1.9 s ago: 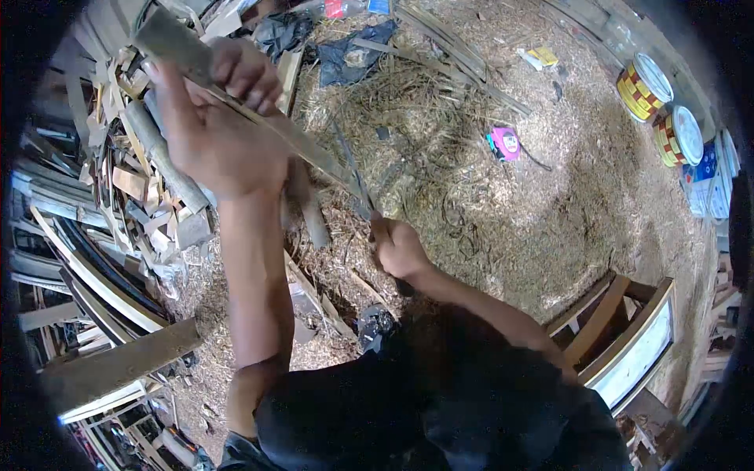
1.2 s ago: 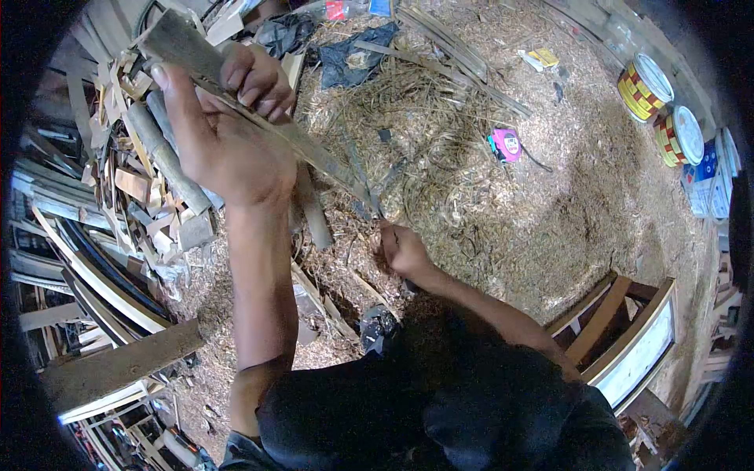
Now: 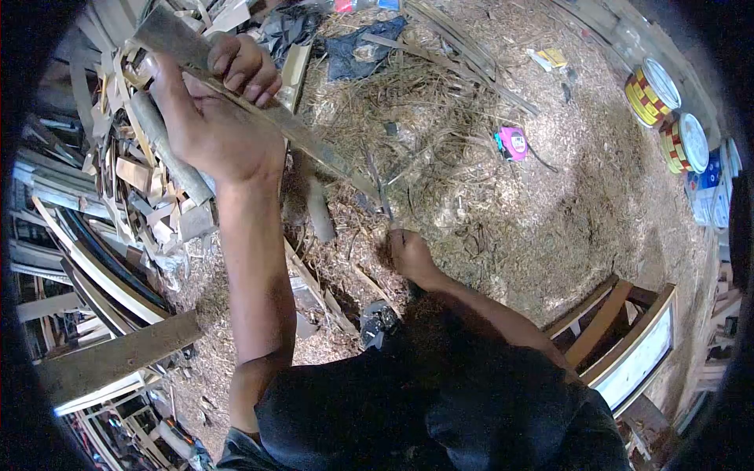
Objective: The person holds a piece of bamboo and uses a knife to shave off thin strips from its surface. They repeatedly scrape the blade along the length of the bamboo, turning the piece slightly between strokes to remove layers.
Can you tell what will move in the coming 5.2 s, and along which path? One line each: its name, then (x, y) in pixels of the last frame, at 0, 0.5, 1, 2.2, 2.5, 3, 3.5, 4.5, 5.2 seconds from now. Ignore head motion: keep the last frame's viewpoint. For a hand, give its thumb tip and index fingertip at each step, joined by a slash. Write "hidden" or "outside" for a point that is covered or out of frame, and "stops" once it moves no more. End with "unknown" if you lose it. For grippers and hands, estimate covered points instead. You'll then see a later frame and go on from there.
long flat bamboo strip: (309, 141) (307, 152) (287, 151) (297, 150) (296, 156) (300, 154) (272, 142) (275, 163) (296, 149)
large knife with dark handle: (383, 203) (386, 206) (381, 198) (361, 174) (364, 174) (366, 175) (349, 168) (368, 181) (368, 184)
left hand: (150, 57)/(222, 71) (161, 52)/(245, 66) (161, 53)/(240, 64) (162, 55)/(229, 57) (169, 57)/(232, 67) (174, 51)/(246, 61) (100, 59)/(208, 50) (87, 79)/(193, 62) (99, 66)/(191, 53)
right hand: (392, 227)/(397, 252) (397, 228)/(398, 254) (392, 228)/(388, 251) (374, 206)/(377, 235) (375, 205)/(381, 232) (374, 204)/(382, 231) (366, 211)/(368, 244) (385, 220)/(385, 245) (385, 225)/(384, 244)

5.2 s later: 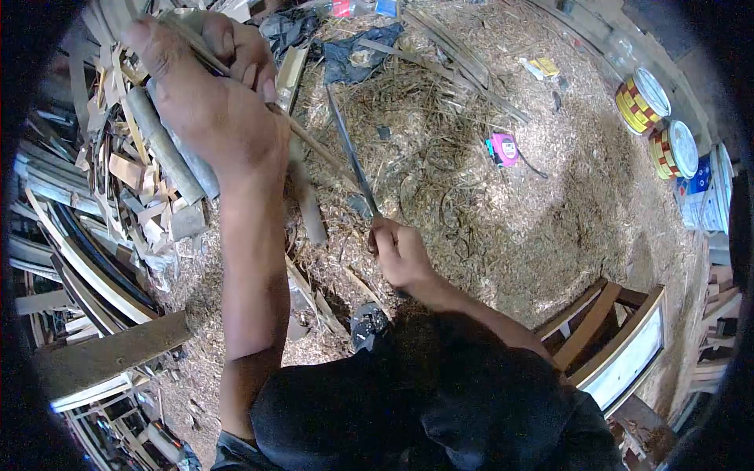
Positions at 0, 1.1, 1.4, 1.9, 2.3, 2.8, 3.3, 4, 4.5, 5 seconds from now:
long flat bamboo strip: (306, 139) (300, 134) (295, 135) (297, 144) (307, 142) (307, 139) (314, 149) (323, 148) (320, 146) (310, 153)
large knife with dark handle: (363, 185) (387, 216) (392, 221) (376, 215) (386, 223) (330, 152) (358, 178) (363, 198) (376, 212) (376, 214)
left hand: (122, 39)/(211, 40) (130, 33)/(191, 32) (121, 40)/(185, 44) (109, 62)/(189, 67) (111, 49)/(196, 53) (103, 60)/(216, 67) (106, 31)/(236, 64) (145, 30)/(204, 87) (151, 32)/(189, 85) (135, 84)/(175, 107)
right hand: (379, 225)/(377, 244) (395, 240)/(397, 260) (397, 239)/(400, 259) (384, 244)/(386, 262) (392, 246)/(397, 266) (352, 203)/(358, 238) (373, 224)/(372, 244) (378, 233)/(378, 253) (383, 249)/(385, 261) (379, 236)/(378, 250)

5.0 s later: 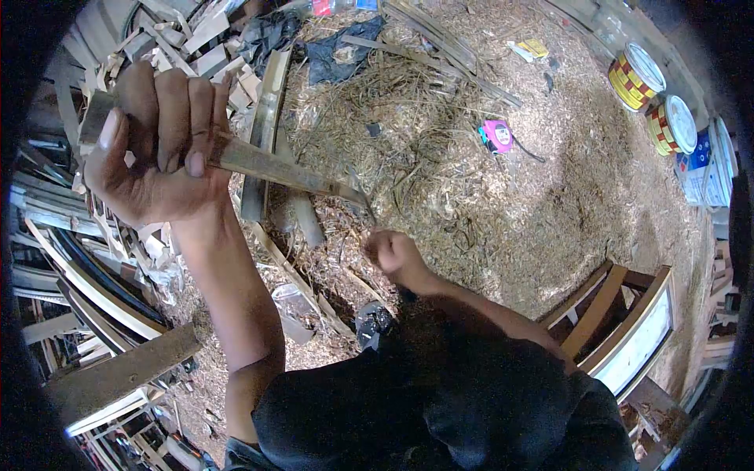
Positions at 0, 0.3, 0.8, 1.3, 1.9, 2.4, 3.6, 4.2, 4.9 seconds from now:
long flat bamboo strip: (277, 170) (281, 160) (266, 177) (272, 169) (279, 157) (281, 148) (348, 72) (361, 106) (348, 132)
large knife with dark handle: (370, 213) (368, 202) (372, 205) (379, 213) (384, 211) (385, 209) (385, 109) (379, 125) (375, 122)
left hand: (95, 130)/(139, 142) (97, 91)/(151, 108) (60, 172)/(161, 164) (68, 125)/(167, 100) (111, 71)/(138, 67) (137, 58)/(157, 62) (359, 175)/(359, 159) (354, 228)/(358, 216) (282, 234)/(295, 228)
right hand: (375, 235)/(375, 249) (378, 232)/(380, 244) (385, 228)/(391, 250) (388, 230)/(395, 253) (388, 231)/(389, 252) (392, 228)/(396, 248) (372, 155)/(382, 150) (356, 152)/(368, 161) (347, 133)/(353, 144)

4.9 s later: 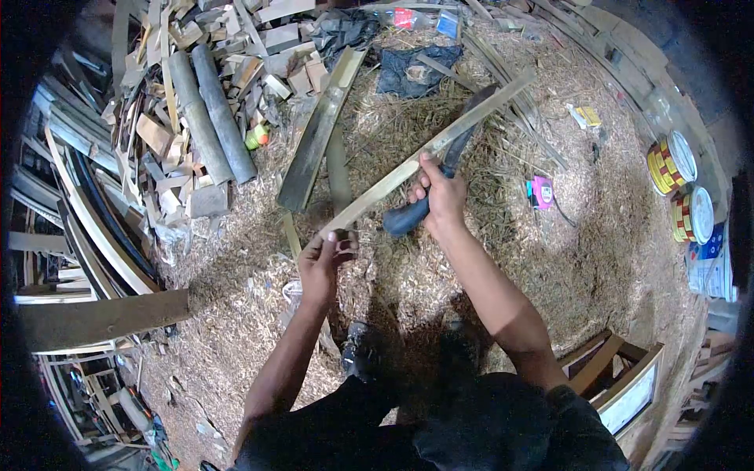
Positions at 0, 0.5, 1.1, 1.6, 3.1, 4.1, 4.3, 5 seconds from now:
long flat bamboo strip: (426, 154) (384, 160) (282, 177) (282, 81) (317, 27) (326, 10) (339, 21) (363, 10)
large knife with dark handle: (454, 153) (460, 140) (418, 218) (460, 185) (383, 86) (419, 86) (383, 65) (387, 94)
left hand: (331, 234)/(344, 231) (262, 190)/(275, 179) (72, 167)/(93, 118) (114, 8)/outside outside outside outside outside
right hand: (424, 155)/(426, 167) (444, 144)/(443, 152) (407, 236)/(411, 246) (463, 218)/(464, 220) (398, 168)/(410, 96) (429, 152)/(449, 74) (394, 186)/(420, 80) (406, 210)/(415, 132)

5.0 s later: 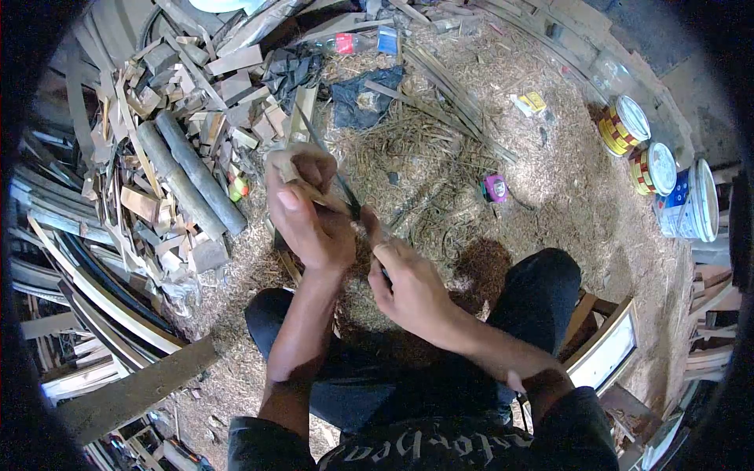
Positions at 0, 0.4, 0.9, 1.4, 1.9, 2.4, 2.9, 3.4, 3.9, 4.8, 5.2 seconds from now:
long flat bamboo strip: (330, 201) (308, 216) (314, 206) (309, 202) (301, 201) (305, 199) (308, 202) (312, 201) (319, 204) (319, 191) (313, 178)
large knife with dark handle: (350, 198) (349, 197) (353, 191) (339, 201) (337, 193) (338, 194) (344, 196) (352, 199) (357, 201) (386, 233) (344, 190)
left hand: (282, 193)/(308, 154) (226, 177)/(271, 183) (228, 171)/(268, 179) (223, 172)/(263, 178) (218, 172)/(259, 173) (225, 169)/(265, 175) (234, 171)/(281, 179) (235, 164)/(279, 178) (245, 168)/(293, 177) (230, 160)/(273, 165) (232, 158)/(273, 164)
right hand: (378, 270)/(373, 224) (375, 274)/(372, 213) (376, 266)/(379, 207) (374, 272)/(367, 237) (369, 268)/(363, 214) (368, 267)/(365, 211) (373, 265)/(369, 211) (374, 268)/(372, 218) (379, 261)/(378, 208) (394, 279)/(393, 237) (369, 262)/(369, 207)

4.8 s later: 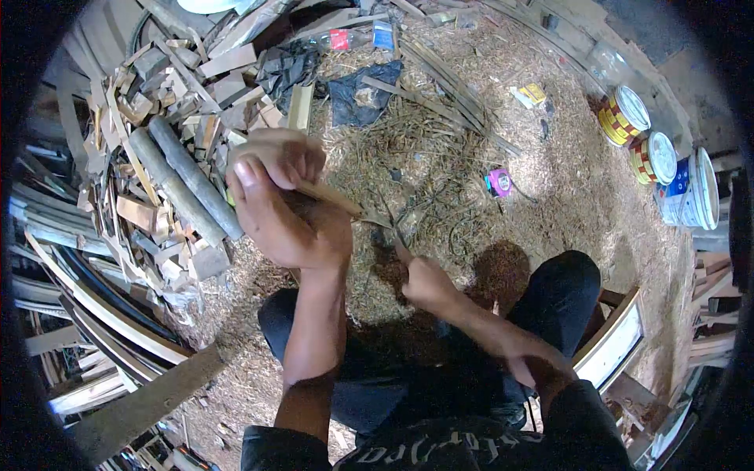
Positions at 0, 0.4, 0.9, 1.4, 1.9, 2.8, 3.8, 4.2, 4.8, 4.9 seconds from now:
long flat bamboo strip: (337, 199) (329, 184) (333, 193) (310, 192) (331, 198) (346, 201) (366, 208) (358, 211) (342, 206) (317, 166)
large knife with dark handle: (395, 233) (355, 193) (355, 201) (360, 212) (362, 216) (366, 209) (385, 232) (373, 217) (374, 210) (371, 204)
left hand: (233, 168)/(282, 171) (236, 165)/(281, 169) (237, 170)/(282, 175) (214, 165)/(254, 168) (249, 183)/(300, 186) (273, 175)/(271, 157) (280, 188)/(277, 174) (270, 189)/(263, 169) (307, 187)/(297, 158) (305, 181)/(305, 148)
right hand: (404, 280)/(402, 237) (384, 268)/(383, 210) (382, 283)/(382, 223) (375, 270)/(398, 272) (380, 284)/(398, 266) (386, 280)/(397, 258) (391, 278)/(400, 253) (387, 270)/(395, 246) (391, 281)/(397, 263) (388, 278)/(394, 262)

